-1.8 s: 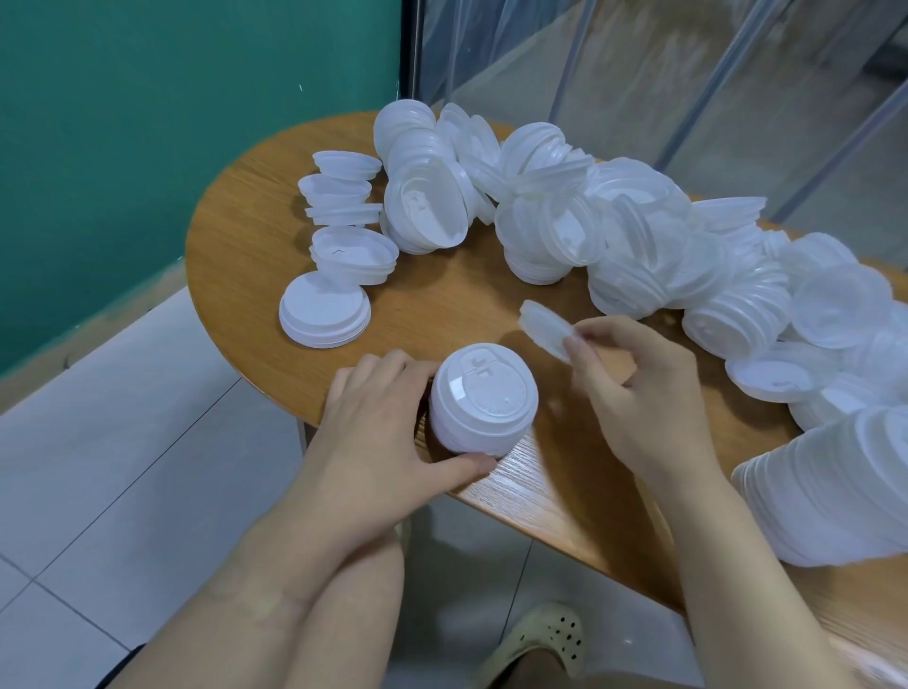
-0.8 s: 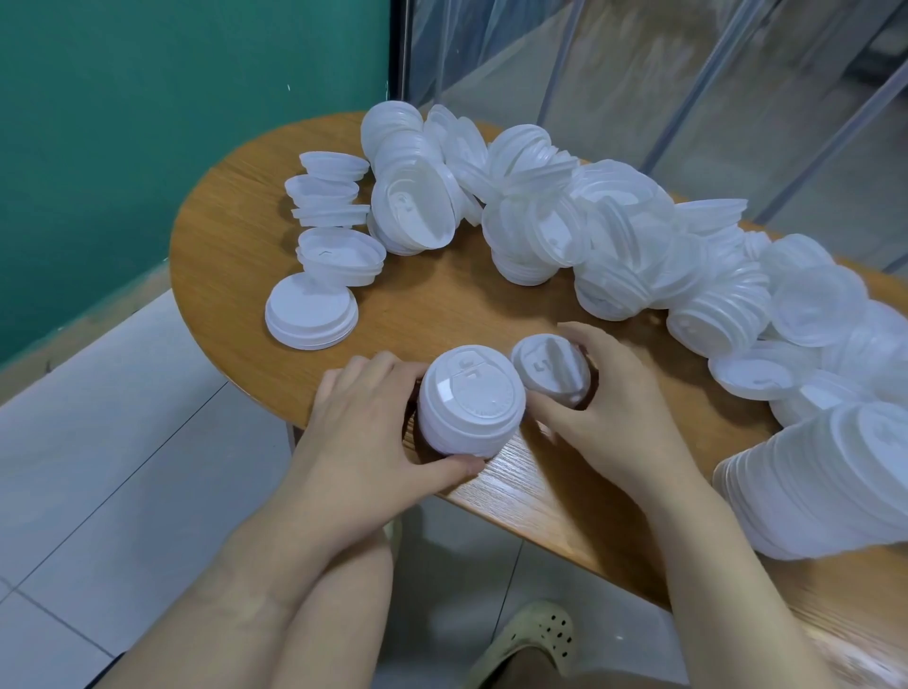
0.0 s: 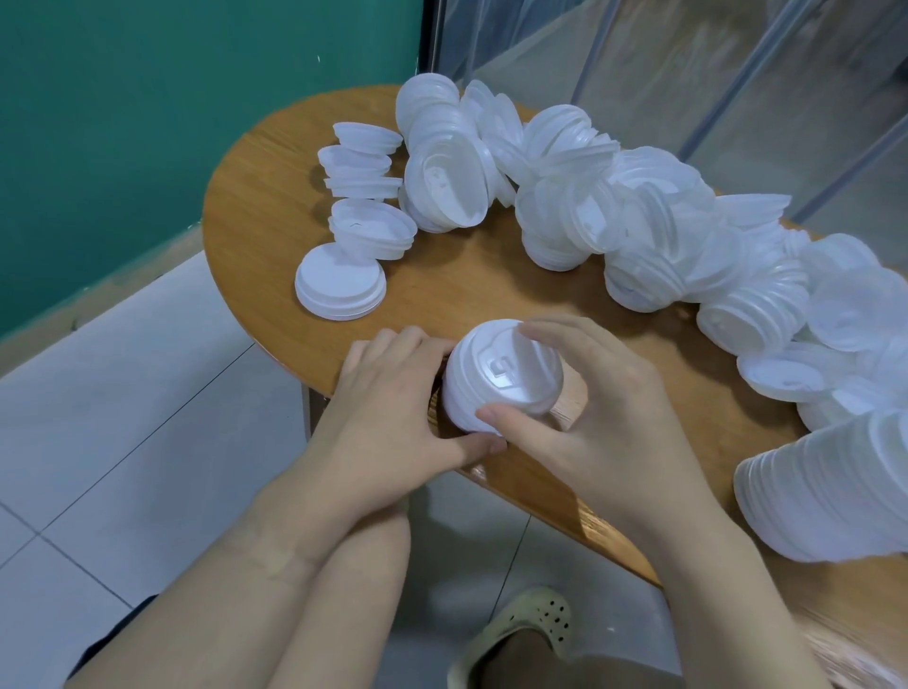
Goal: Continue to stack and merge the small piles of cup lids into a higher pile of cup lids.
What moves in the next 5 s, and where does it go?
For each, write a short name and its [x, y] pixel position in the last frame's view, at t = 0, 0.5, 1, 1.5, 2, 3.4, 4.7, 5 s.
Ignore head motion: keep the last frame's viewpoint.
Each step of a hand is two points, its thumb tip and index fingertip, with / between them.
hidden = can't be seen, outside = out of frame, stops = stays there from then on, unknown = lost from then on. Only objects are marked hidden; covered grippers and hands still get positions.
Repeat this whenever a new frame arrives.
small bunch of white cup lids: [590, 214] [590, 214] [590, 214] [590, 214] [597, 205] [635, 334] [580, 345] [565, 339]
right hand: [490, 411]/[512, 335] [480, 414]/[506, 337] [483, 420]/[511, 332] [572, 291]/[581, 278] [582, 225]/[591, 214] [683, 347]/[675, 334] [548, 374]/[597, 317] [545, 376]/[585, 314]

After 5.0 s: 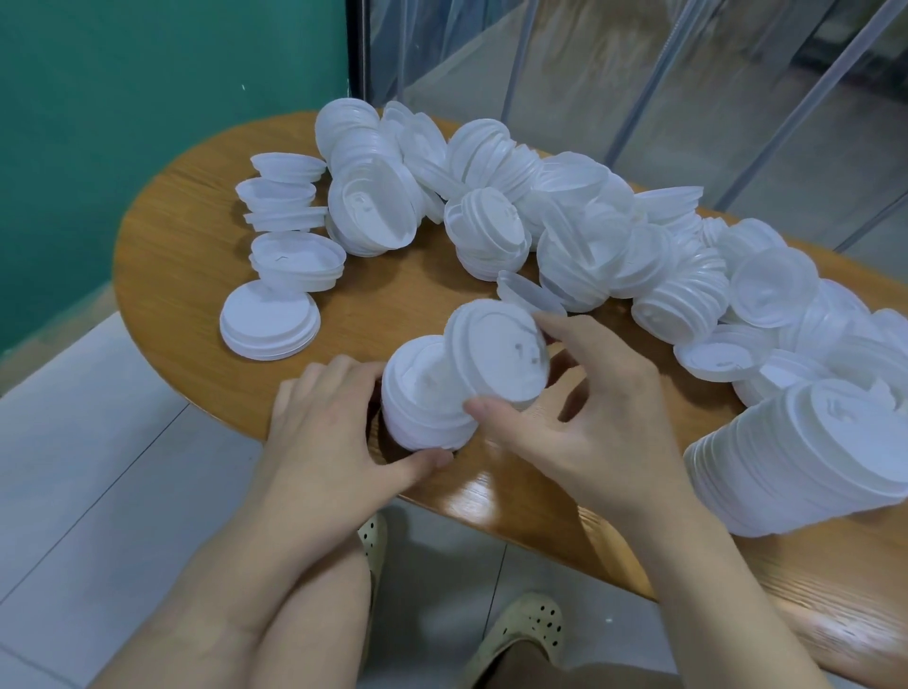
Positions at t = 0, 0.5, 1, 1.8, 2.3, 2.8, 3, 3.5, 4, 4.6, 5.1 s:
small bunch of white cup lids: [497, 354] [439, 367] [438, 375] [439, 375] [439, 375] [439, 375] [439, 375] [439, 375] hidden hidden hidden
white plastic cup lid: [493, 341] [493, 341] [493, 341] [500, 345] [536, 354] [527, 375] [527, 375] [534, 351] [425, 368] [416, 377] [416, 378]
left hand: [453, 457]/[412, 384] [450, 457]/[407, 393] [448, 457]/[407, 390] [453, 455]/[407, 386] [452, 458]/[406, 388] [451, 455]/[405, 390] [452, 453]/[406, 387] [454, 455]/[410, 384] [442, 454]/[409, 380] [432, 456]/[408, 383] [424, 450]/[405, 389]
right hand: [477, 396]/[514, 326] [413, 410]/[455, 347] [419, 421]/[452, 357] [518, 385]/[515, 371] [565, 345]/[547, 349] [536, 370]/[563, 350] [503, 406]/[543, 350] [506, 385]/[556, 326] [419, 412]/[457, 331] [412, 423]/[450, 341] [402, 400]/[448, 329]

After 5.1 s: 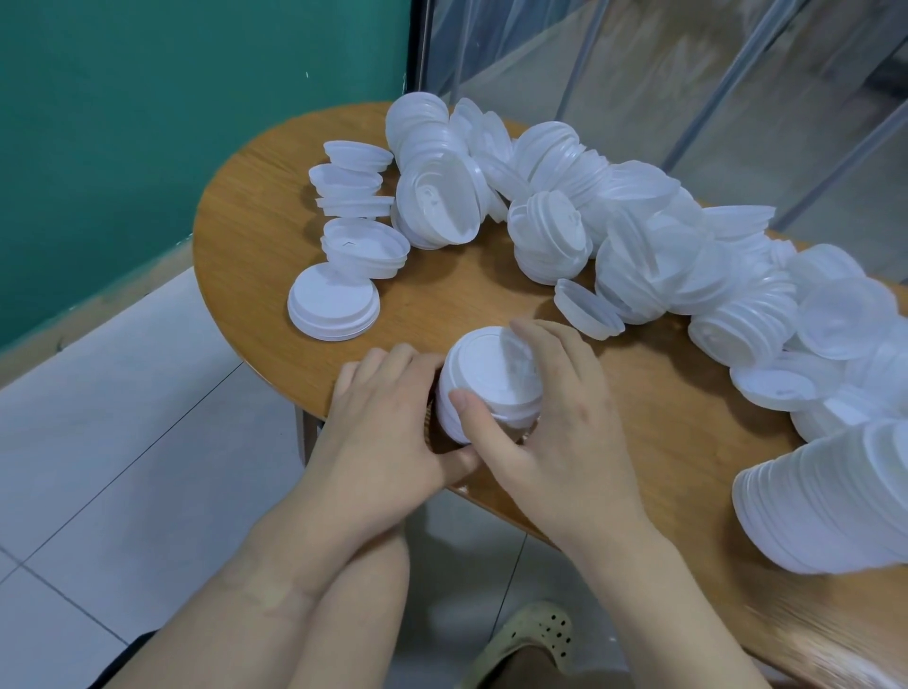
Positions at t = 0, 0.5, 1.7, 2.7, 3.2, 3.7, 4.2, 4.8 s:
white plastic cup lid: [589, 308] [580, 311] [590, 344] [530, 355] [514, 354] [504, 368] stops
left hand: [478, 444]/[459, 382] [506, 452]/[463, 377] [506, 453]/[463, 384] [508, 453]/[463, 388] [517, 436]/[473, 350] [513, 427]/[474, 350] [513, 439]/[476, 360] [507, 436]/[475, 364]
right hand: [465, 393]/[510, 328] [583, 353]/[588, 321] [627, 330]/[599, 343] [576, 338]/[540, 343] [563, 354]/[552, 385] [563, 343]/[564, 381] [484, 416]/[517, 331] [476, 423]/[507, 335]

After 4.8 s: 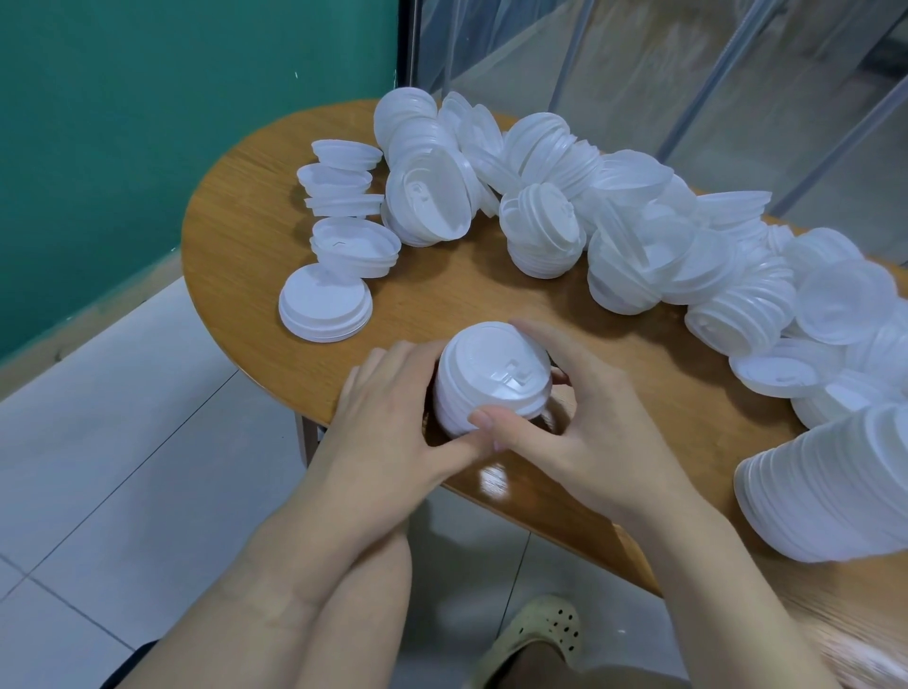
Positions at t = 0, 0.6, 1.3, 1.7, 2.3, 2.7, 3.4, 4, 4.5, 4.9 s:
white plastic cup lid: [497, 368] [486, 346] [486, 346] [486, 346] hidden hidden hidden hidden hidden hidden
small bunch of white cup lids: [542, 219] [542, 219] [540, 211] [543, 220] [504, 346] stops
white plastic cup lid: hidden hidden hidden hidden [517, 221] [517, 221] [517, 221] [527, 230] [537, 209] [587, 207]
left hand: [502, 433]/[469, 361] [494, 420]/[455, 337] [498, 422]/[447, 347] [501, 423]/[452, 353] [500, 421]/[449, 350] [497, 412]/[450, 349] [502, 421]/[445, 351] [504, 426]/[444, 363] stops
right hand: [470, 421]/[500, 331] [545, 265]/[560, 224] [510, 205]/[562, 183] [520, 215]/[552, 188] [469, 379]/[494, 305] [456, 390]/[477, 310] [459, 396]/[499, 308] [523, 244]/[528, 225] [538, 221]/[542, 237] [633, 182]/[616, 172]

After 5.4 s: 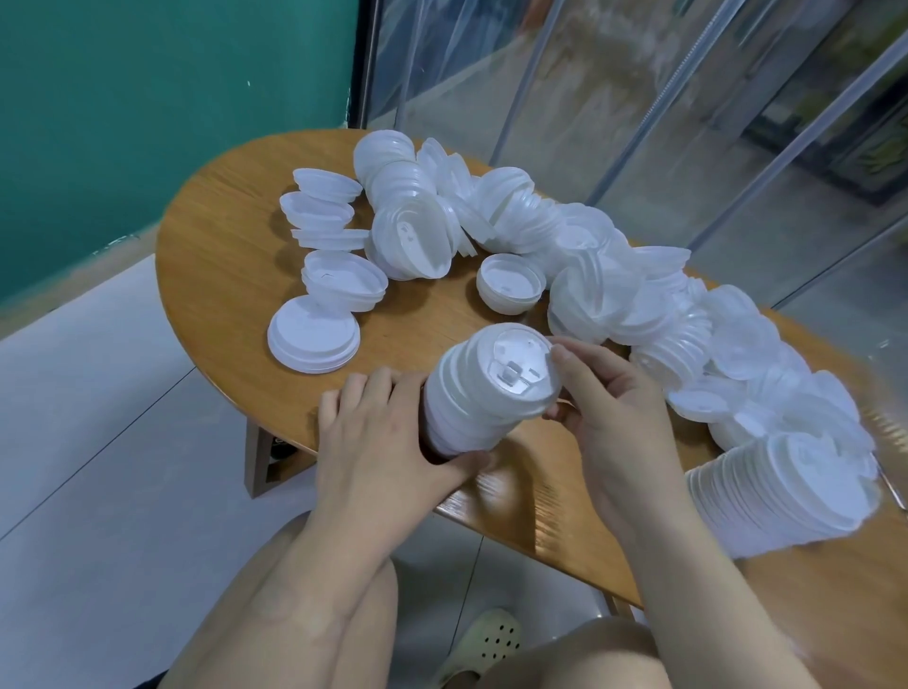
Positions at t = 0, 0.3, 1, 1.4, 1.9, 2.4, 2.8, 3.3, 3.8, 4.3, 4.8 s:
white plastic cup lid: [511, 368] [497, 372] [489, 376] [486, 376] [489, 379] [486, 383] [452, 370] [452, 370] [452, 370] [452, 370] hidden
white plastic cup lid: [418, 236] [418, 236] [418, 236] [418, 236] [418, 236] [418, 236] [418, 236] [413, 234] [463, 208] [524, 347] [475, 355]
left hand: [497, 454]/[437, 391] [496, 454]/[435, 394] [487, 445]/[433, 393] [486, 444]/[431, 396] [490, 452]/[435, 388] [485, 448]/[434, 388] [477, 453]/[420, 396] [467, 439]/[409, 387] stops
right hand: [556, 352]/[542, 344] [542, 362]/[529, 352] [457, 418]/[501, 339] [453, 422]/[494, 339] [471, 399]/[494, 340] [464, 409]/[498, 347] [476, 354]/[483, 316] [434, 294]/[437, 276] [489, 231]/[490, 239] [570, 360]/[554, 353] [513, 380]/[502, 399]

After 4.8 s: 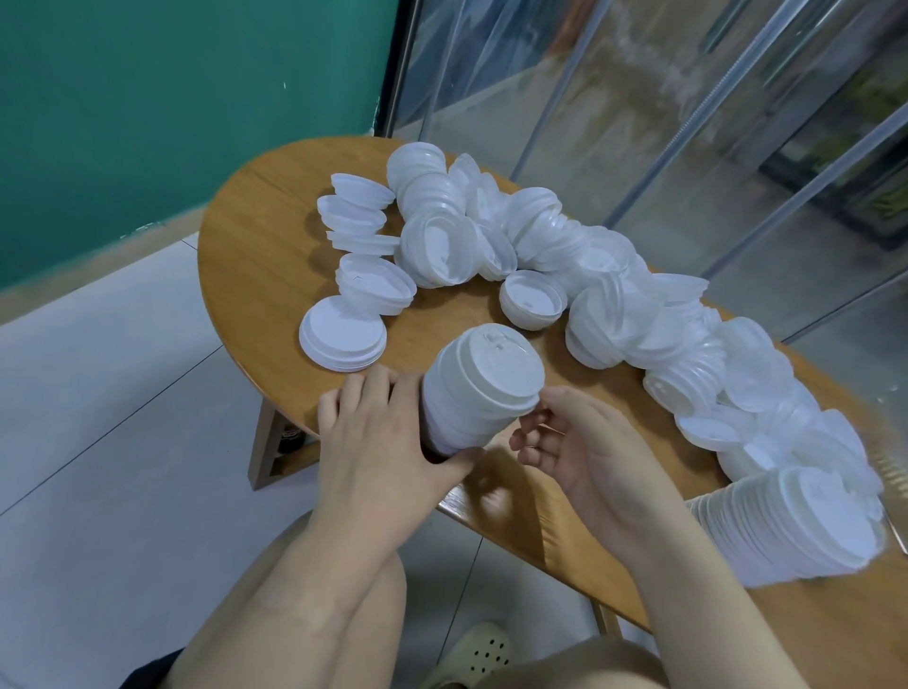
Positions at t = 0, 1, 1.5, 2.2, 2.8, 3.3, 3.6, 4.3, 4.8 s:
white plastic cup lid: [444, 247] [444, 247] [444, 247] [444, 247] [443, 246] [481, 237] [530, 254] [494, 350] [494, 358]
right hand: [536, 394]/[524, 411] [456, 399]/[500, 333] [452, 403]/[488, 345] [456, 293]/[462, 277] [457, 292]/[455, 287] [500, 280]/[501, 281] [566, 283]/[569, 280] [529, 381]/[515, 380] [546, 380]/[532, 390]

